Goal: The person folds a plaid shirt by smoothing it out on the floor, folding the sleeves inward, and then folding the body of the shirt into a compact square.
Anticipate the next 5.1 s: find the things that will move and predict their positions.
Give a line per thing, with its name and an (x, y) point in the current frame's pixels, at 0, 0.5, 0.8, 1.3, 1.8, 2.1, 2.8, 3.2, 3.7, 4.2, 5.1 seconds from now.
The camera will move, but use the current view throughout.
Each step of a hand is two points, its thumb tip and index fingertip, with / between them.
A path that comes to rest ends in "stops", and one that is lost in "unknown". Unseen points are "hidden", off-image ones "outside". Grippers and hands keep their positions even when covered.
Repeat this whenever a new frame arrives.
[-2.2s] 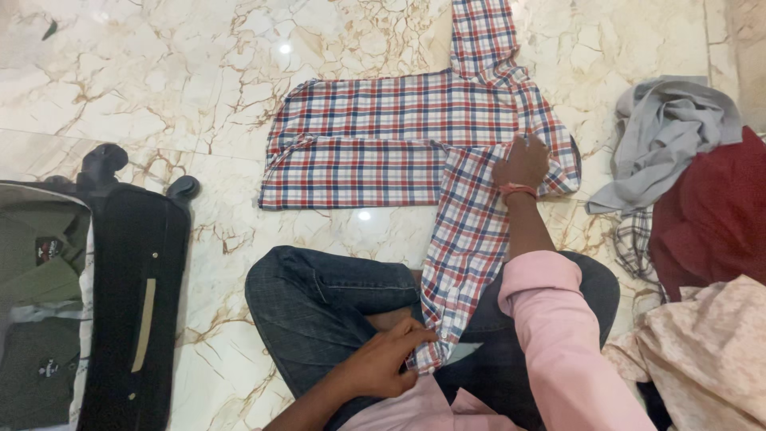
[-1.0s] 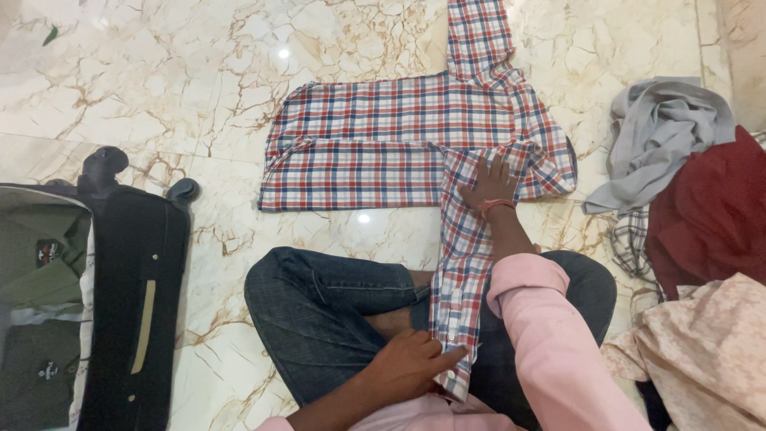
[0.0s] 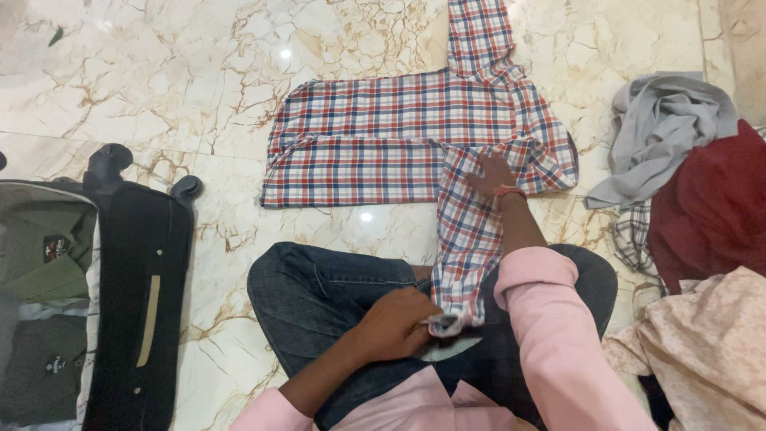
left hand: (428, 331)/(439, 316) (375, 187)/(382, 170) (352, 138)/(361, 123) (306, 137)/(306, 130) (289, 146)/(292, 144) (287, 153)/(290, 151) (292, 160)/(291, 157) (295, 173)/(289, 169) (294, 166)/(284, 166) (282, 165)/(276, 162) (342, 193)/(322, 157)
right hand: (464, 176)/(480, 154) (486, 159)/(500, 143) (532, 99)/(548, 75) (516, 154)/(515, 133) (524, 152)/(525, 152) (531, 147)/(527, 128) (515, 159)/(511, 140) (505, 171)/(504, 145) (506, 184)/(500, 146) (499, 172)/(498, 145) (345, 185)/(343, 157)

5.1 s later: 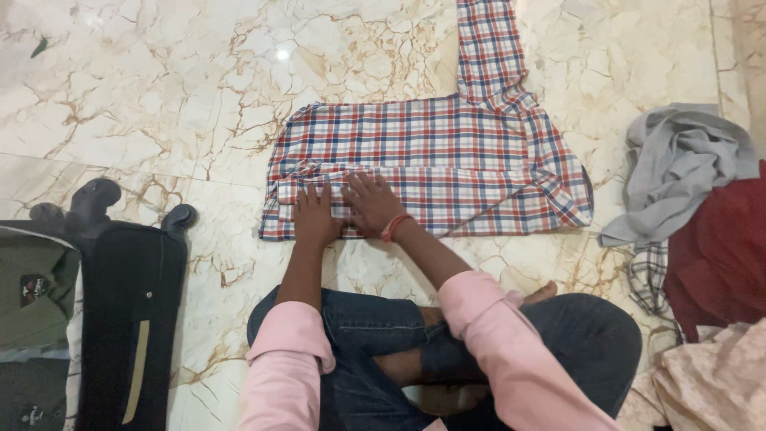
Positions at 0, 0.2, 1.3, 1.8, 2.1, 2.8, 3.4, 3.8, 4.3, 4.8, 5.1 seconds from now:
left hand: (344, 221)/(325, 183) (343, 228)/(323, 191) (352, 235)/(320, 193) (352, 235)/(320, 193) (352, 236)/(320, 195) (350, 237)/(319, 195) (350, 236)/(318, 194) (322, 199)/(307, 189) (319, 125)/(313, 104) (323, 119)/(327, 117) (322, 118)/(319, 111)
right hand: (349, 217)/(347, 188) (341, 218)/(337, 194) (461, 193)/(489, 173) (485, 186)/(523, 172) (493, 183)/(533, 173) (493, 185)/(531, 174) (393, 219)/(401, 190) (444, 163)/(455, 143) (529, 102)/(549, 89) (521, 103)/(537, 90) (549, 83)/(547, 82)

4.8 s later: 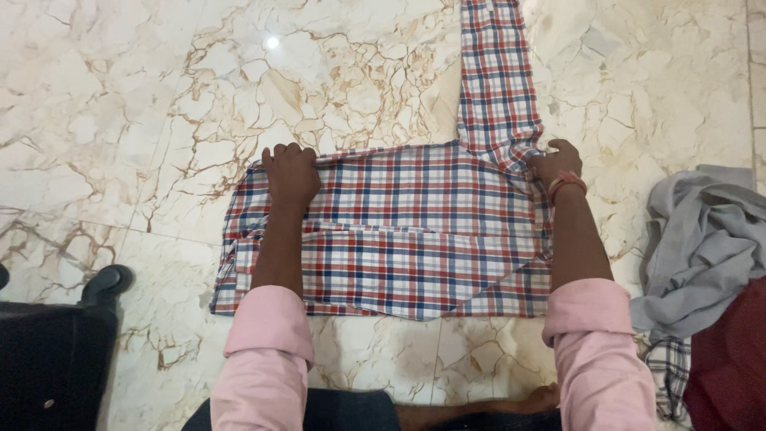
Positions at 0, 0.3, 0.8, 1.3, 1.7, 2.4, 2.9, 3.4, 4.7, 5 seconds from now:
red, white and blue plaid shirt: (415, 227) (421, 227) (438, 228) (441, 246) (436, 270) (432, 266) stops
left hand: (305, 167)/(310, 163) (302, 170)/(299, 162) (281, 178)/(277, 176) (269, 212)/(265, 203) (273, 263)/(270, 256) (268, 290)/(275, 287) (276, 279)/(278, 280) (279, 281)/(280, 278) (266, 278)/(268, 278) (271, 295)/(269, 281)
right hand: (532, 160)/(550, 146) (567, 147)/(564, 143) (597, 160)/(588, 151) (628, 200)/(618, 188) (619, 255)/(602, 241) (581, 305)/(572, 274) (573, 316)/(568, 310) (571, 311)/(574, 314) (562, 314)/(568, 312) (560, 313)/(567, 311)

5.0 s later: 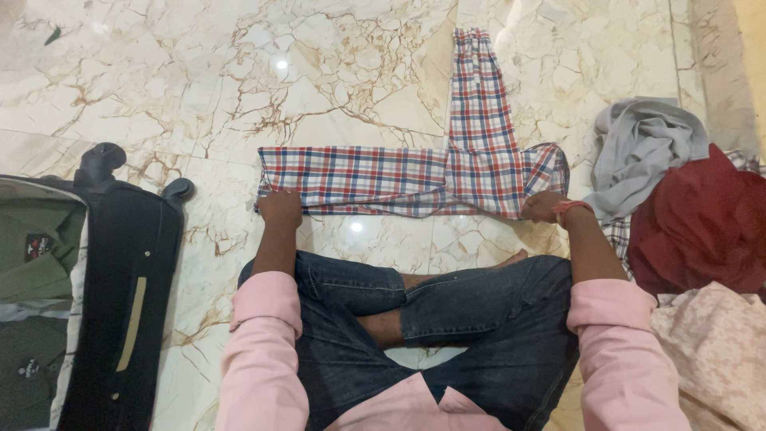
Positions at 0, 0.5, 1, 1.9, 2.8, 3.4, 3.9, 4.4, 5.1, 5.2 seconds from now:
left hand: (292, 210)/(290, 202) (307, 218)/(314, 202) (314, 224)/(313, 214) (318, 224)/(321, 192) (328, 225)/(321, 193) (379, 201)/(380, 166) (379, 212)/(379, 173) (360, 229)/(345, 168) (332, 227)/(306, 165) (332, 226)/(304, 165)
right hand: (528, 217)/(535, 220) (530, 219)/(534, 217) (535, 219)/(537, 216) (418, 208)/(419, 194) (407, 220)/(409, 215) (382, 196)/(387, 171) (376, 198)/(385, 168) (388, 192)/(408, 166) (403, 188)/(432, 164) (403, 184)/(436, 164)

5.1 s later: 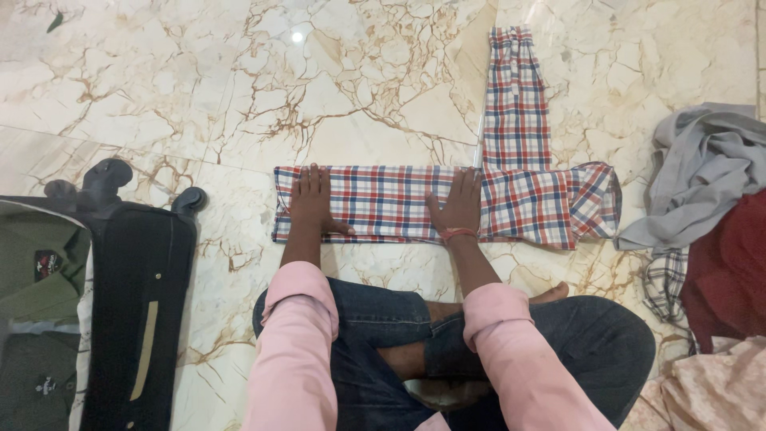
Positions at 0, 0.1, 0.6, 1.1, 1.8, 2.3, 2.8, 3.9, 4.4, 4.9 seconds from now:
red, white and blue plaid shirt: (449, 202) (449, 202) (448, 203) (448, 204) (450, 205) (452, 206) (451, 222) (453, 220) (456, 228) (453, 222)
left hand: (350, 235)/(323, 168) (350, 235)/(320, 167) (351, 235)/(323, 168) (349, 242)/(322, 169) (350, 239)/(323, 173) (345, 208)/(337, 172) (449, 267)/(449, 255) (488, 369)/(483, 348) outside outside
right hand: (428, 197)/(462, 170) (429, 193)/(466, 171) (434, 185)/(475, 169) (451, 133)/(469, 121) (476, 106)/(497, 107) (568, 117)/(545, 113) (516, 357)/(495, 304) (533, 278)/(513, 243) (522, 265)/(498, 236) (539, 272)/(513, 236)

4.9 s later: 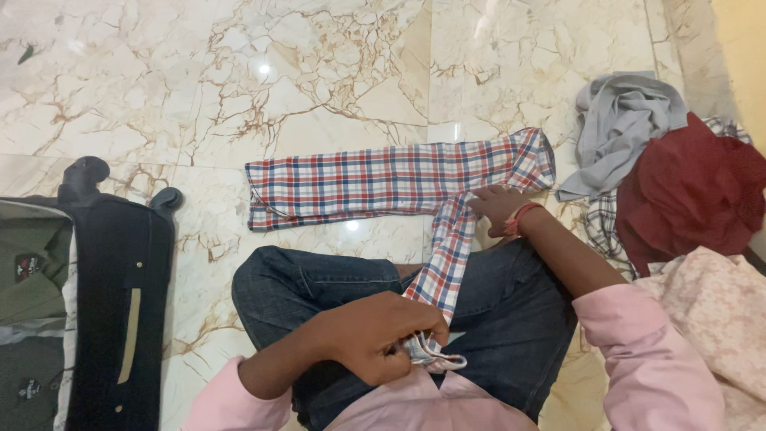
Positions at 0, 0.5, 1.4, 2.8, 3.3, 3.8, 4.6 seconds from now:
left hand: (401, 356)/(440, 344) (404, 369)/(420, 368) (333, 212)/(317, 210) (304, 174)/(299, 171) (303, 176)/(298, 170) (302, 173)/(294, 166) (262, 148)/(259, 148)
right hand: (496, 232)/(470, 204) (482, 231)/(485, 226) (483, 242)/(473, 228) (462, 186)/(461, 155) (467, 177)/(473, 146) (481, 173)/(489, 145) (481, 194)/(483, 190)

